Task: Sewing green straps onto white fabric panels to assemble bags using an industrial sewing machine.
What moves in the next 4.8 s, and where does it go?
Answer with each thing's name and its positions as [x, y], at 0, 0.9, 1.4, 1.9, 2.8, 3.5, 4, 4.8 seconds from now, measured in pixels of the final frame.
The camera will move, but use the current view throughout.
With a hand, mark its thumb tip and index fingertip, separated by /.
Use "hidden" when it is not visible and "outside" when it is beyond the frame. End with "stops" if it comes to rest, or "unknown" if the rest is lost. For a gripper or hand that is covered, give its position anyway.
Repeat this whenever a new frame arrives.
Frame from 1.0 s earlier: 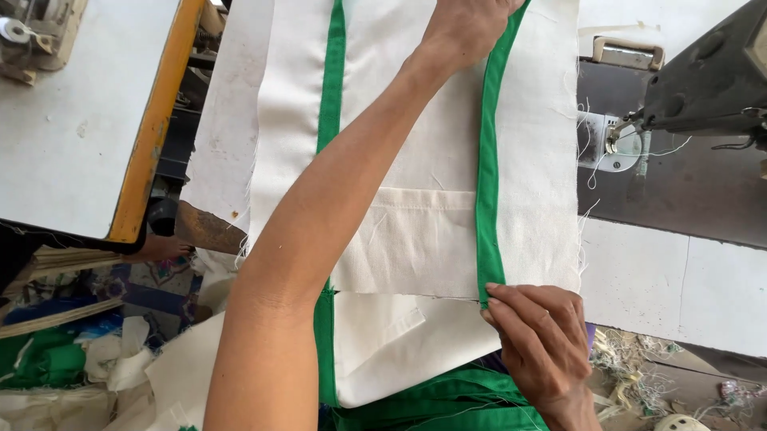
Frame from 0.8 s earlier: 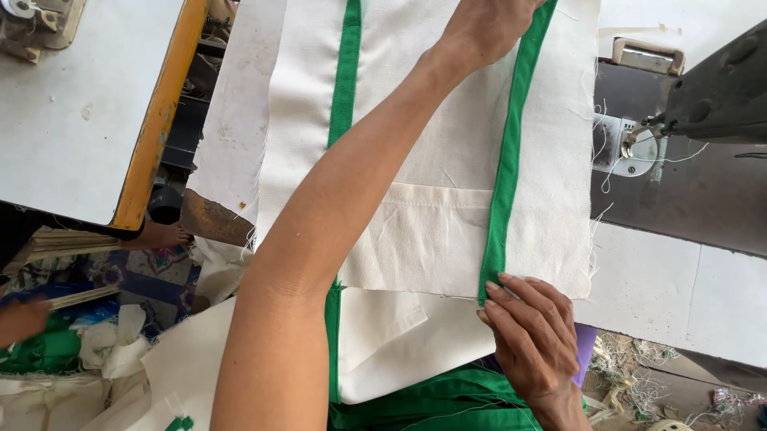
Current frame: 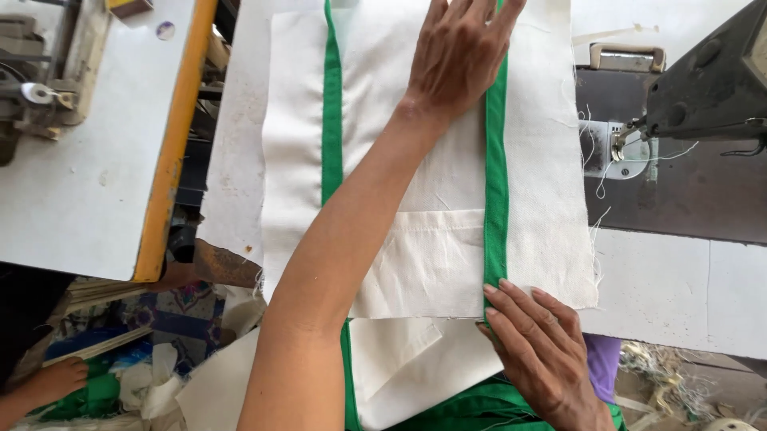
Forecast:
green fabric strap: [496, 138] [514, 138] [511, 145] [504, 147] [504, 126] [490, 102] stops
right hand: [477, 325]/[485, 313] [533, 324]/[545, 318] [503, 323]/[521, 315] [499, 308]/[498, 300] [499, 352]/[492, 308] [490, 339]/[492, 304] [494, 342]/[491, 305] [495, 343]/[490, 311]

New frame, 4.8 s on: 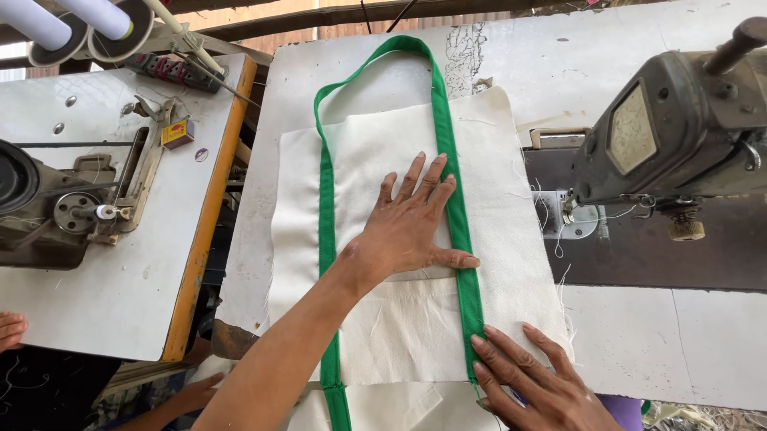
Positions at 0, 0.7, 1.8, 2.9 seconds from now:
white fabric bag panel: [405, 233] [405, 233] [423, 256] [508, 301]
green fabric strap: [452, 186] [452, 191] [468, 209] [575, 276]
left hand: [478, 263]/[451, 178] [476, 265]/[448, 171] [480, 288]/[467, 180] [605, 363]/[577, 239]
right hand: [482, 403]/[470, 370] [487, 402]/[474, 372] [479, 324]/[480, 257] [611, 195]/[613, 201]

